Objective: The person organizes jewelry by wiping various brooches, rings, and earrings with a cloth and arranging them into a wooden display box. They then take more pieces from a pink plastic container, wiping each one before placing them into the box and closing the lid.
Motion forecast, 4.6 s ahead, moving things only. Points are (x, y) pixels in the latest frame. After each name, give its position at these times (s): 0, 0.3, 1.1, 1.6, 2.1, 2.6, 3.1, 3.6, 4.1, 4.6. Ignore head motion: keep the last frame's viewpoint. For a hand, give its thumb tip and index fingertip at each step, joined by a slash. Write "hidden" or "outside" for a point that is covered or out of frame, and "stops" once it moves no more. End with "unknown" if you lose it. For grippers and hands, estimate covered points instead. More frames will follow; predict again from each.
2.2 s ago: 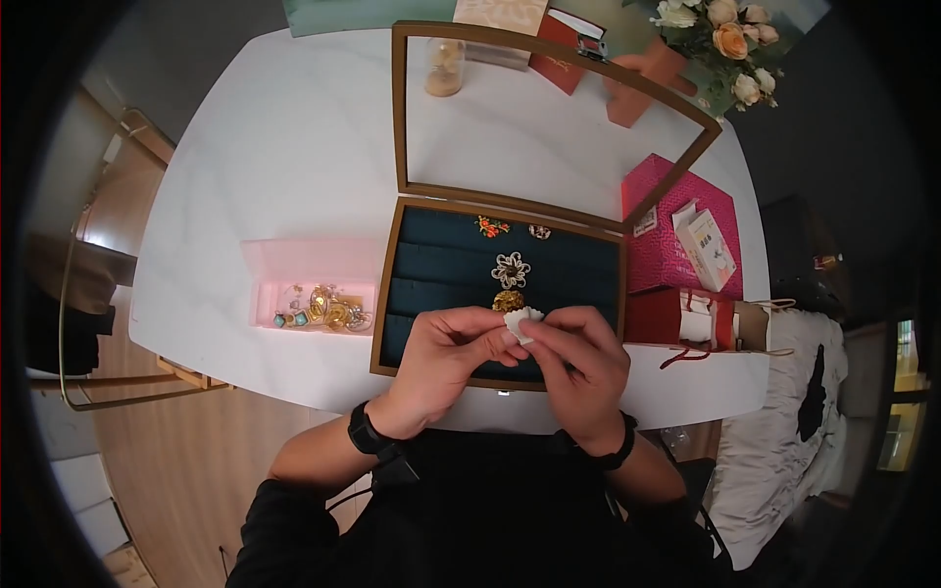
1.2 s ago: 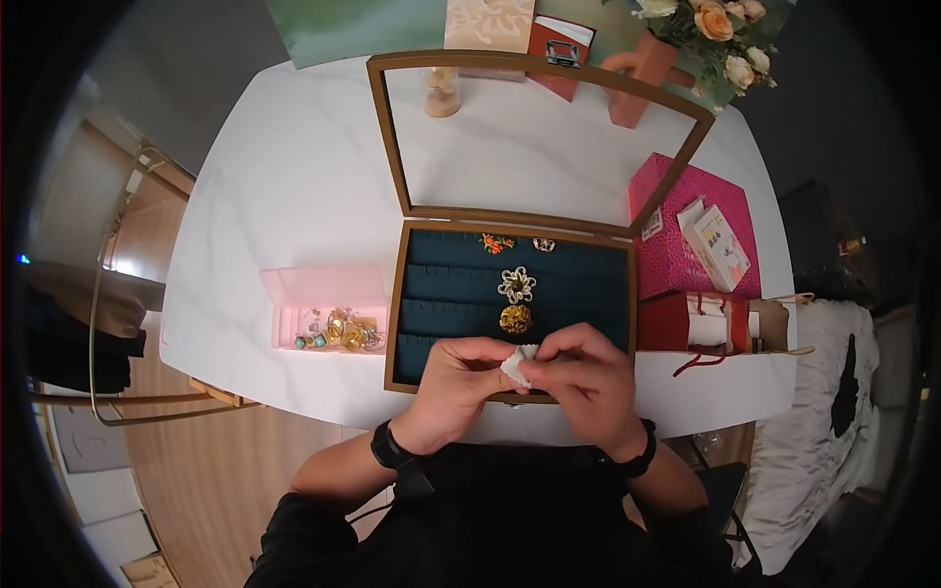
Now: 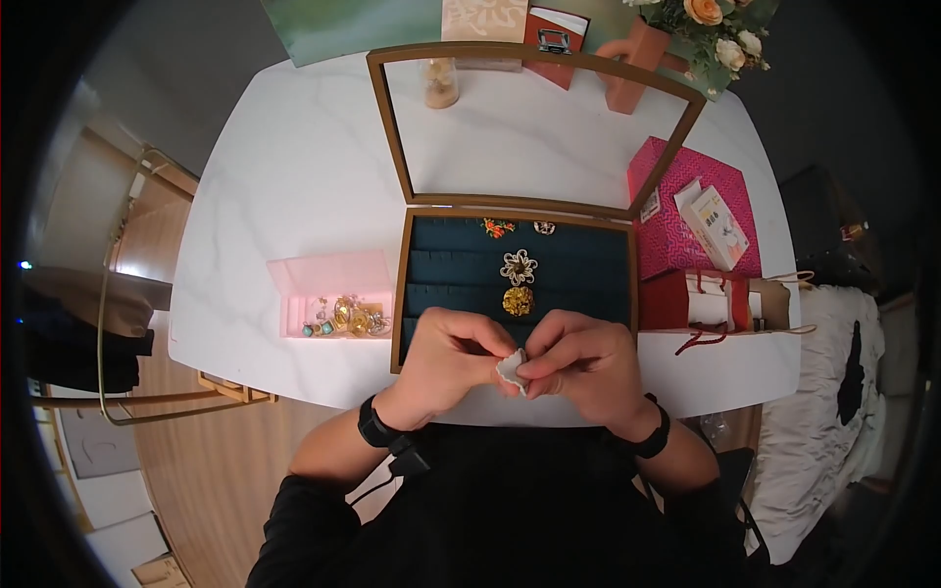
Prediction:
small white polishing cloth: (513, 370) (524, 360) (545, 341) (550, 329) (554, 325) (541, 334) (533, 337) (534, 328) (552, 327) (545, 327)
dark gemstone ring: hidden hidden (537, 346) hidden hidden hidden hidden (527, 337) (528, 331) (525, 328)
left hand: (517, 378)/(511, 360) (517, 355)/(518, 344) (537, 358)/(537, 322) (539, 353)/(551, 330) (547, 344)/(548, 312) (530, 350)/(540, 322) (518, 348)/(531, 322) (511, 335)/(528, 317) (501, 323)/(524, 312) (511, 335)/(521, 313)
right hand: (523, 388)/(519, 372) (520, 377)/(520, 364) (539, 351)/(542, 335) (551, 336)/(542, 323) (544, 347)/(556, 326) (531, 355)/(543, 338) (533, 351)/(541, 336) (537, 344)/(538, 326) (548, 337)/(551, 320) (544, 343)/(546, 320)

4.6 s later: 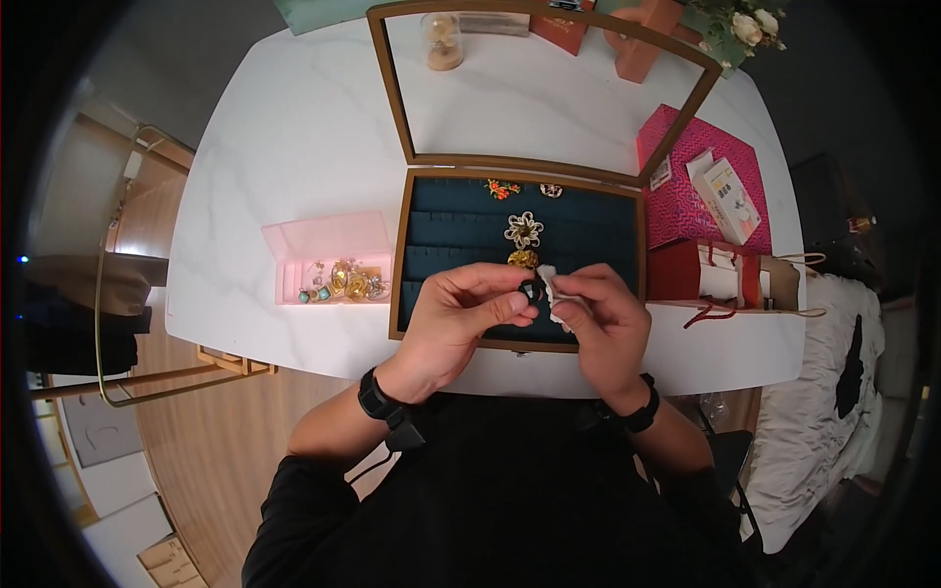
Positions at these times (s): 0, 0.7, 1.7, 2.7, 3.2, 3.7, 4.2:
small white polishing cloth: (551, 291) (535, 304) (551, 304) (556, 293) (550, 301) (544, 311) (569, 287)
left hand: (515, 298)/(527, 276) (520, 314)/(536, 294) (521, 314)/(536, 297) (523, 312)/(538, 295) (523, 310)/(538, 288) (521, 310)/(533, 293) (520, 307)/(534, 282)
right hand: (550, 309)/(553, 283) (553, 319)/(535, 305) (556, 336)/(540, 310) (572, 317)/(555, 297) (562, 326)/(543, 305) (554, 337)/(538, 315) (573, 307)/(569, 288)

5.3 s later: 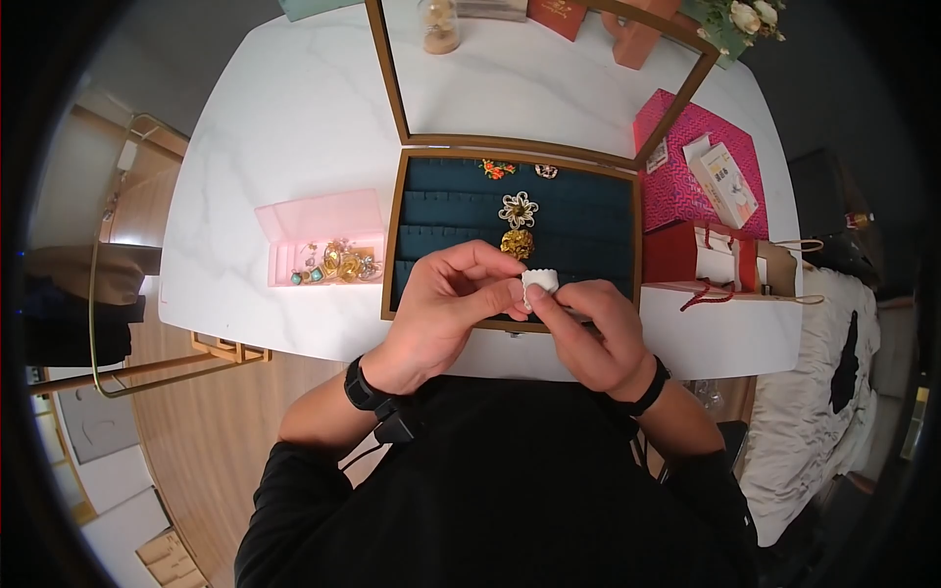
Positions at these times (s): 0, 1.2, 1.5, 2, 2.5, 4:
small white polishing cloth: (540, 282) (544, 276) (543, 279) (547, 273) (534, 284) (575, 280)
left hand: (515, 288)/(522, 271) (518, 295)/(525, 274) (514, 297)/(516, 278) (509, 292)/(528, 276) (510, 293)/(522, 279) (503, 311)/(510, 307)
right hand: (546, 314)/(534, 285) (546, 314)/(535, 287) (549, 312)/(539, 283) (557, 300)/(544, 276) (542, 322)/(529, 292) (581, 298)/(576, 282)

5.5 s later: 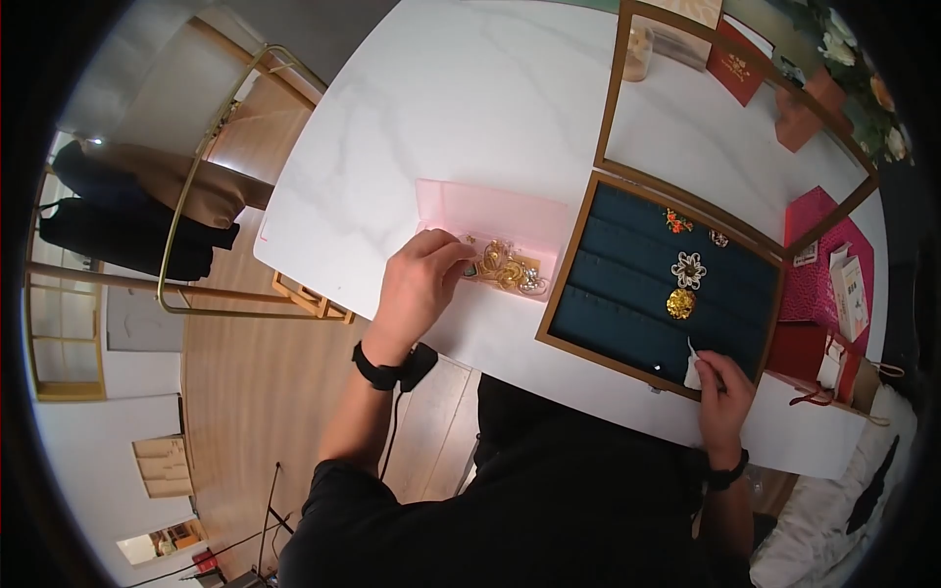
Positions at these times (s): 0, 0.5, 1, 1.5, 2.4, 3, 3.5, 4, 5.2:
small white polishing cloth: (692, 367) (699, 360) (696, 360) (699, 358) (741, 362) (703, 386) (717, 385) (726, 382) (719, 431)
gold hoop earring: hidden hidden (468, 230) (487, 236) (730, 361) (721, 381) (713, 396) (721, 393) (721, 424)
left hand: (465, 263)/(471, 252) (476, 270)/(483, 261) (465, 238)/(465, 237) (463, 225)/(473, 235) (722, 363)/(731, 361) (697, 410)/(709, 397) (702, 406)/(721, 391) (713, 406)/(729, 389) (707, 438)/(711, 422)
right hand: (701, 363)/(702, 355) (712, 354)/(710, 350) (710, 353)/(708, 350) (712, 354)/(711, 351) (734, 366)/(744, 351) (689, 409)/(702, 395) (715, 401)/(722, 385) (712, 403)/(726, 387) (719, 445)/(725, 419)

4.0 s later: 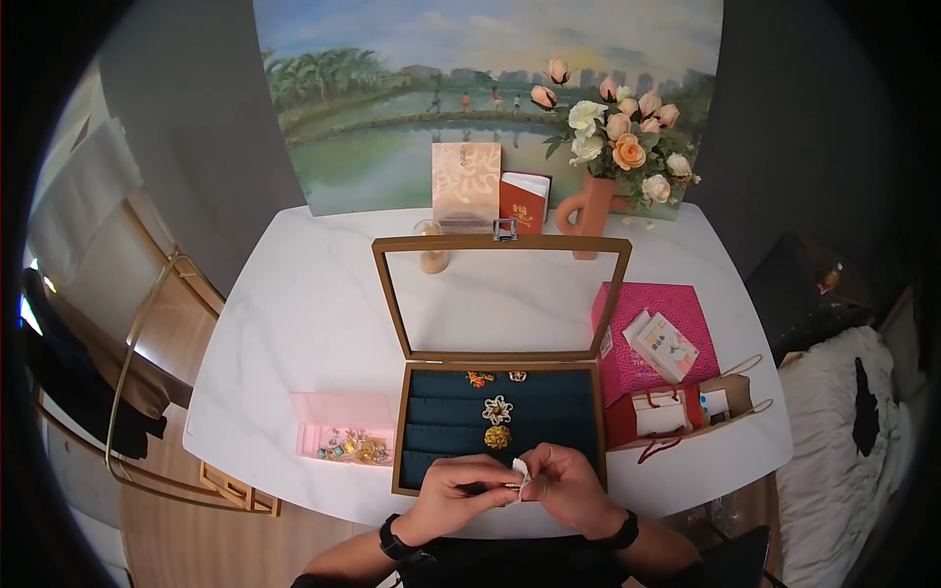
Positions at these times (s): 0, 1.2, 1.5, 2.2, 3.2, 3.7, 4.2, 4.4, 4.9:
small white polishing cloth: (522, 476) (532, 511) (528, 520) (526, 525) (515, 515) (520, 470) (531, 467) (518, 470) (478, 474)
gold hoop earring: (515, 485) (529, 506) (520, 514) (526, 520) (514, 509) (494, 470) (482, 457) (483, 460) (453, 465)
left hand: (514, 496)/(519, 480) (517, 519)/(516, 507) (510, 522)/(510, 512) (506, 533)/(508, 522) (500, 524)/(501, 515) (489, 493)/(493, 484) (469, 462)/(474, 467) (468, 465)/(469, 467) (436, 476)/(441, 468)
right hand: (514, 494)/(525, 480) (536, 520)/(534, 502) (526, 529)/(527, 517) (534, 535)/(529, 524) (520, 511)/(516, 505) (527, 477)/(523, 475) (531, 452)/(518, 445) (509, 449)/(495, 453) (461, 474)/(459, 468)

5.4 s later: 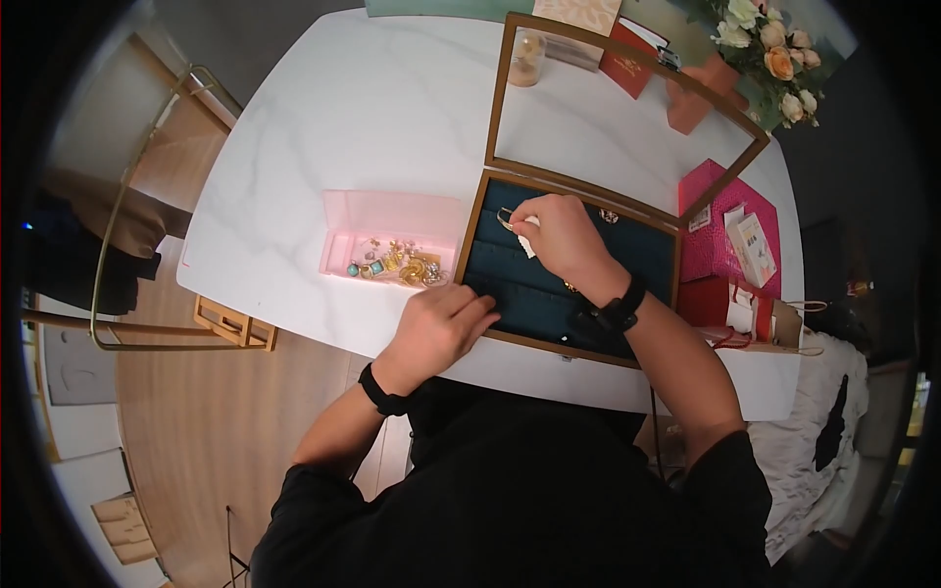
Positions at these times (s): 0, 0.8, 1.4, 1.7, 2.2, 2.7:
small white polishing cloth: (526, 240) (514, 257) (541, 289) (558, 310) (611, 349) (604, 351)
left hand: (492, 317)/(489, 304) (484, 323)/(483, 316) (478, 325)/(475, 317) (371, 265)/(367, 256) (337, 245)/(337, 239) (362, 263)/(364, 252)
right hand: (514, 226)/(514, 223) (503, 239)/(507, 240) (513, 243)/(514, 240) (549, 296)/(549, 288) (605, 337)/(607, 327) (599, 338)/(600, 329)

